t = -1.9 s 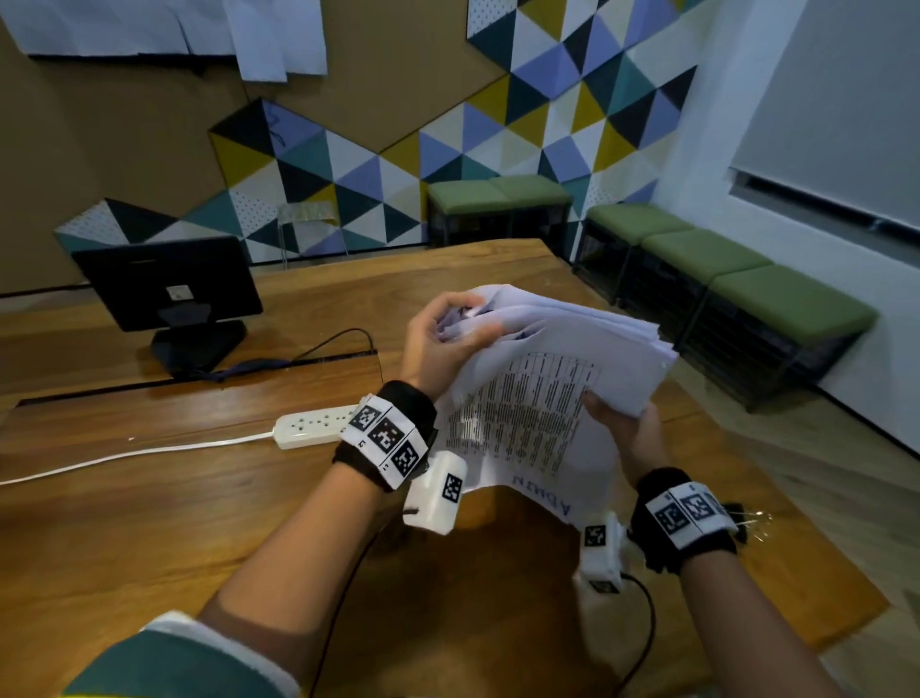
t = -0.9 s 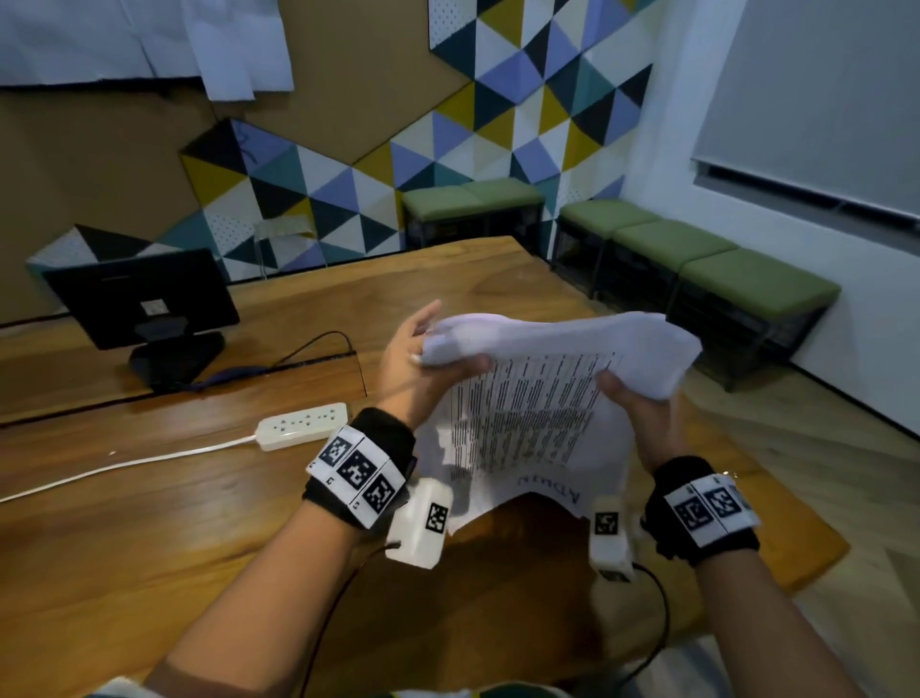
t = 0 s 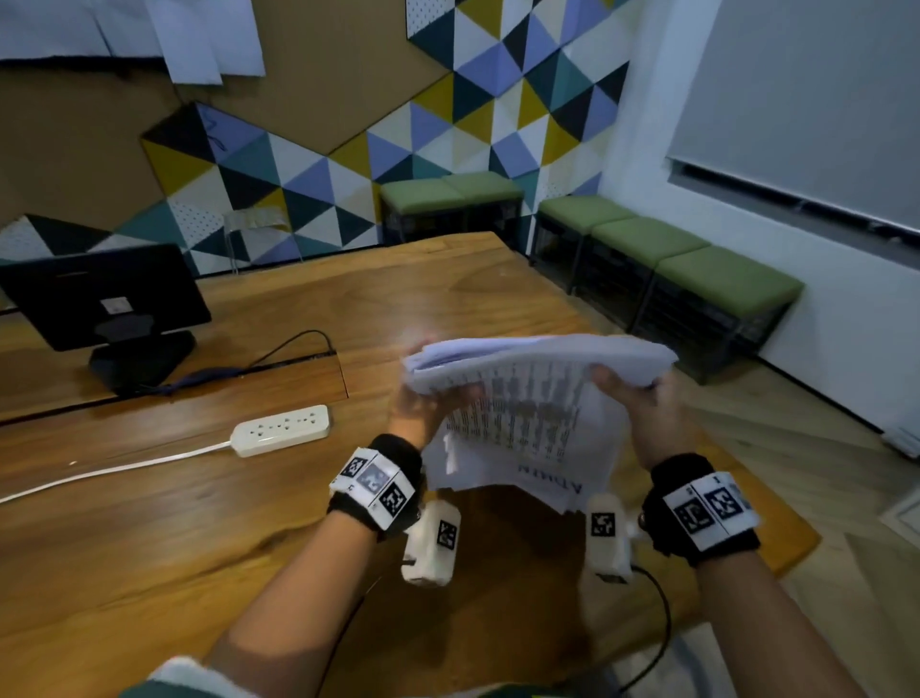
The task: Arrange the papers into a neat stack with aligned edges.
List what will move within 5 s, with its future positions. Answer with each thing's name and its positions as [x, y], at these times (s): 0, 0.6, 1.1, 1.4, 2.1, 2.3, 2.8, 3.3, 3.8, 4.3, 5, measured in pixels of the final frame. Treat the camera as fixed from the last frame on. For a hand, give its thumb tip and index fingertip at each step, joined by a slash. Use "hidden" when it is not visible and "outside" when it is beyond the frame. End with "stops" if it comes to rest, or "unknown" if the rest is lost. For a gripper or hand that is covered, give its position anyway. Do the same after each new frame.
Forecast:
stack of printed papers marked ADMIN: [529, 412] [534, 394] [541, 353] [564, 437] [561, 456] [553, 463] [558, 470] [562, 480] [554, 462] [554, 459] [556, 478]
left hand: [494, 383]/[459, 354] [486, 384]/[475, 373] [437, 365]/[431, 355] [480, 428]/[453, 396] [459, 384]/[460, 390] [420, 389]/[422, 411] [446, 402]/[440, 407] [443, 453]/[455, 437] [457, 442]/[457, 408] [413, 424]/[422, 438] [430, 423]/[425, 406]
right hand: [585, 371]/[600, 344] [590, 329]/[586, 309] [653, 375]/[656, 358] [654, 448]/[662, 425] [645, 462]/[639, 415] [654, 471]/[637, 421] [654, 460]/[644, 420] [666, 478]/[652, 429] [650, 437]/[652, 419] [649, 435]/[649, 416] [660, 475]/[650, 424]

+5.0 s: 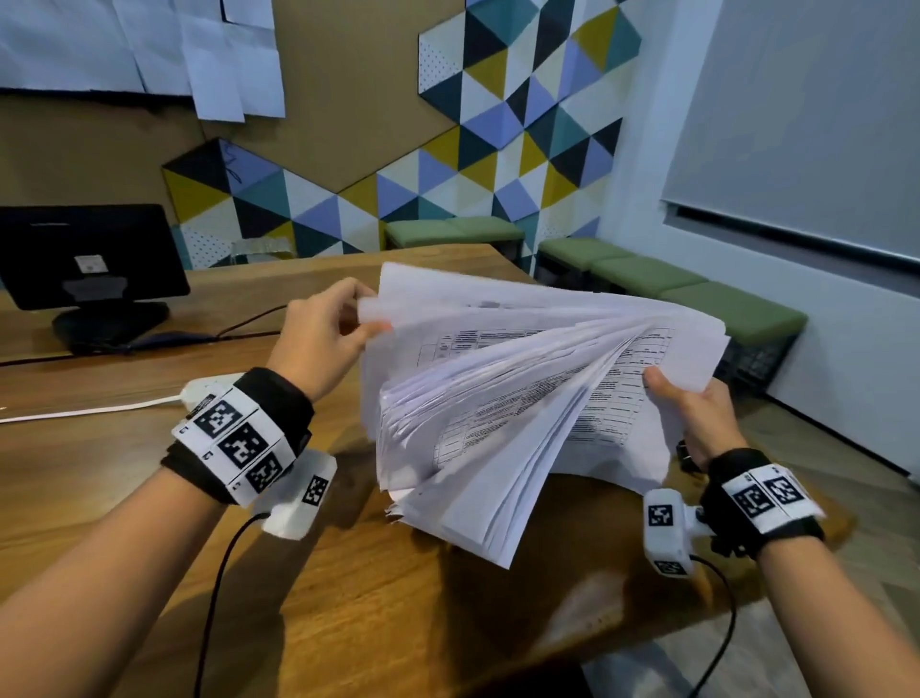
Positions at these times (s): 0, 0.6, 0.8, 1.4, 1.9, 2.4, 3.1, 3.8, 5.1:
stack of printed papers marked ADMIN: [532, 394] [531, 403] [534, 412] [527, 408] [528, 408] [531, 416] [535, 422] [535, 412] [536, 384]
left hand: [387, 320]/[382, 299] [386, 327]/[406, 291] [393, 324]/[400, 266] [408, 321]/[410, 297] [394, 281]/[420, 273] [412, 378]/[404, 331] [419, 366]/[419, 333] [424, 369]/[406, 327] [453, 507]/[421, 358]
right hand: [653, 380]/[643, 355] [654, 384]/[645, 358] [659, 389]/[648, 360] [645, 364]/[647, 354] [647, 376]/[648, 358] [647, 376]/[652, 356] [665, 386]/[655, 362] [649, 378]/[655, 361] [630, 341]/[641, 320]

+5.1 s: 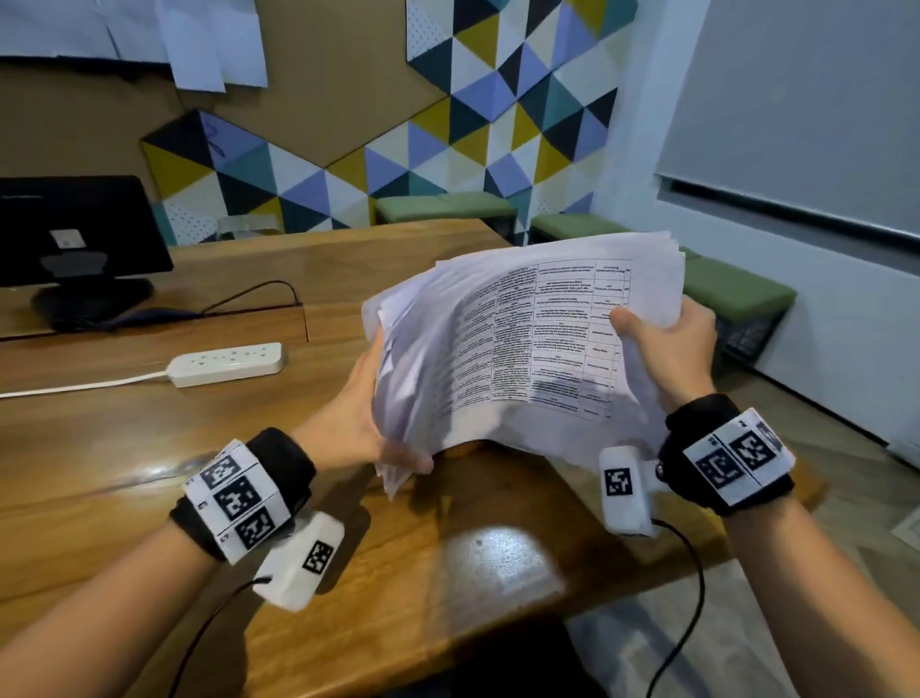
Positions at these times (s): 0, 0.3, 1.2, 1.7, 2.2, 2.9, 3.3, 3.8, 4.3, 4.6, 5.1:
stack of printed papers marked ADMIN: [520, 353] [507, 348] [505, 360] [518, 367] [518, 371] [518, 364] [507, 369] stops
left hand: [436, 471]/[406, 328] [365, 347]/[302, 297] [395, 353]/[385, 318] [406, 332]/[395, 305] [409, 350]/[364, 302] [364, 280]/[363, 280] [423, 333]/[370, 264] [407, 336]/[398, 298] [408, 328]/[398, 297] stops
right hand: [614, 310]/[626, 289] [623, 320]/[628, 295] [614, 353]/[610, 333] [636, 330]/[648, 315] [665, 338]/[652, 325] [672, 293]/[673, 314] [673, 294]/[676, 311] [663, 302]/[692, 298] [659, 333]/[699, 307] [657, 337]/[700, 331] [654, 343]/[693, 321]

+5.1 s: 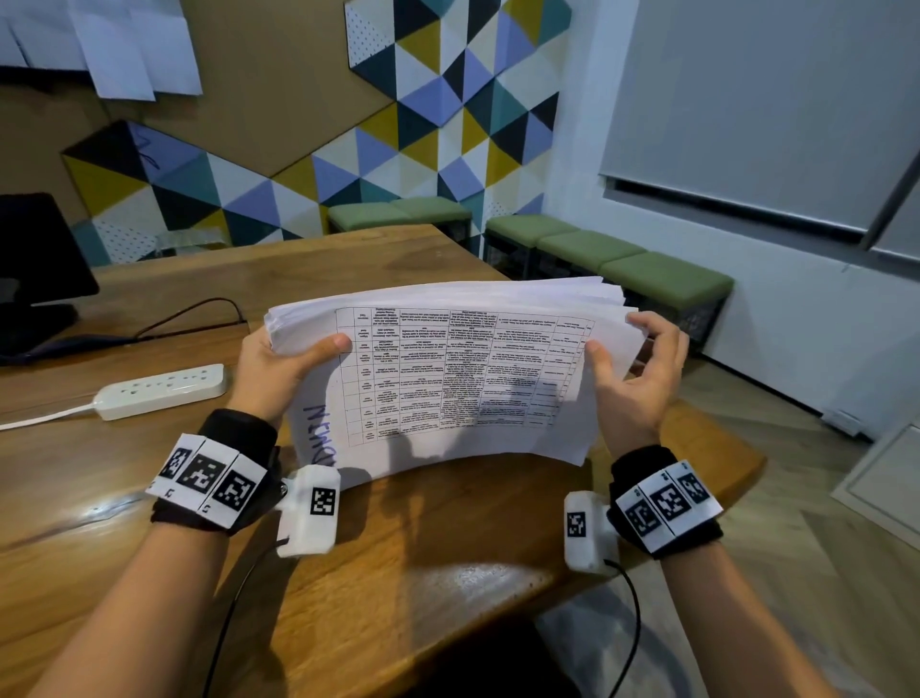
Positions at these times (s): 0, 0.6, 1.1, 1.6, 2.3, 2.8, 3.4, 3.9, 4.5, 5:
stack of printed papers marked ADMIN: [451, 374] [452, 376] [452, 377] [452, 378] [461, 390] [457, 395] [453, 376] [459, 386] [452, 386] [435, 411]
left hand: [347, 339]/[333, 304] [346, 344]/[337, 311] [346, 344]/[335, 311] [344, 345]/[340, 316] [338, 329]/[335, 314] [332, 330]/[337, 316] [335, 329]/[329, 306] [297, 299]/[296, 344] [339, 340]/[317, 295] [348, 356]/[351, 348]
right hand: [594, 340]/[627, 316] [585, 345]/[605, 357] [590, 363]/[597, 372] [585, 362]/[584, 355] [566, 394]/[565, 370] [573, 387]/[565, 378] [571, 338]/[582, 322] [620, 301]/[605, 328] [572, 344]/[575, 324] [448, 345]/[458, 343]

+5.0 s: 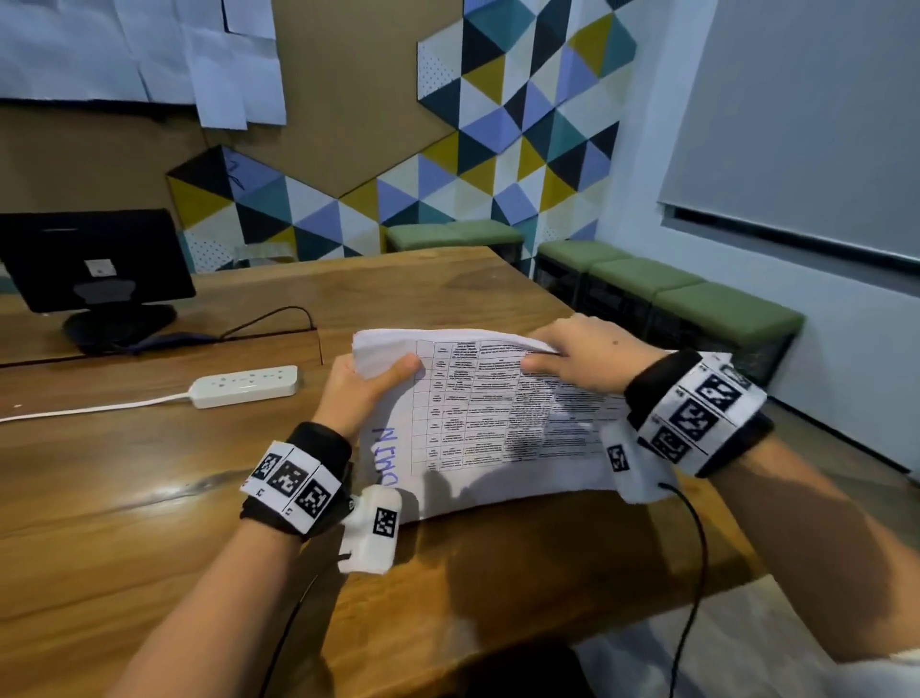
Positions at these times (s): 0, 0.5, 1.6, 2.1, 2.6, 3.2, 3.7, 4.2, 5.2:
stack of printed papers marked ADMIN: [497, 422] [550, 306] [548, 322] [539, 314] [532, 317] [526, 321] [526, 318] [532, 320] [537, 310]
left hand: [421, 364]/[425, 357] [444, 186]/[396, 161] [479, 200]/[459, 171] [476, 171]/[470, 193] [466, 218]/[464, 244] [444, 252]/[456, 241] [456, 242]/[456, 233] [437, 226]/[447, 212] [488, 268]/[502, 246]
right hand: [513, 361]/[521, 360] [637, 309]/[626, 298] [647, 265]/[628, 237] [621, 255]/[610, 232] [604, 254]/[607, 248] [595, 263]/[598, 250] [601, 249]/[595, 246] [604, 253]/[608, 247] [611, 253]/[620, 243]

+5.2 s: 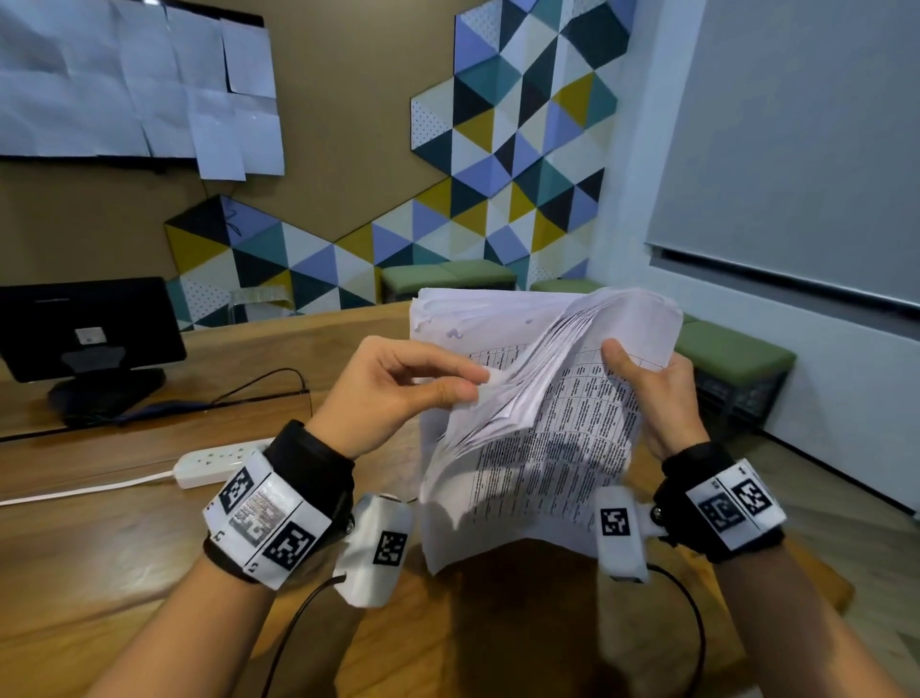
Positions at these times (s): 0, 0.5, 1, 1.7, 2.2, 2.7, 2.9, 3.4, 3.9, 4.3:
stack of printed papers marked ADMIN: [532, 417] [532, 419] [537, 415] [534, 416] [536, 417] [547, 436] [546, 447] [545, 442] [542, 437] [556, 434]
left hand: [481, 398]/[495, 378] [505, 386]/[516, 336] [508, 372]/[515, 340] [539, 461]/[507, 347] [469, 348]/[460, 318] [486, 379]/[468, 350] [502, 383]/[482, 358] [433, 356]/[453, 357] [432, 338]/[464, 339] [524, 371]/[446, 299]
right hand: [604, 344]/[613, 336] [606, 342]/[612, 333] [604, 339]/[610, 331] [604, 341]/[612, 335] [617, 331]/[628, 328] [626, 381]/[614, 340] [627, 378]/[615, 337] [625, 408]/[613, 358] [620, 394]/[605, 356] [640, 390]/[629, 353]

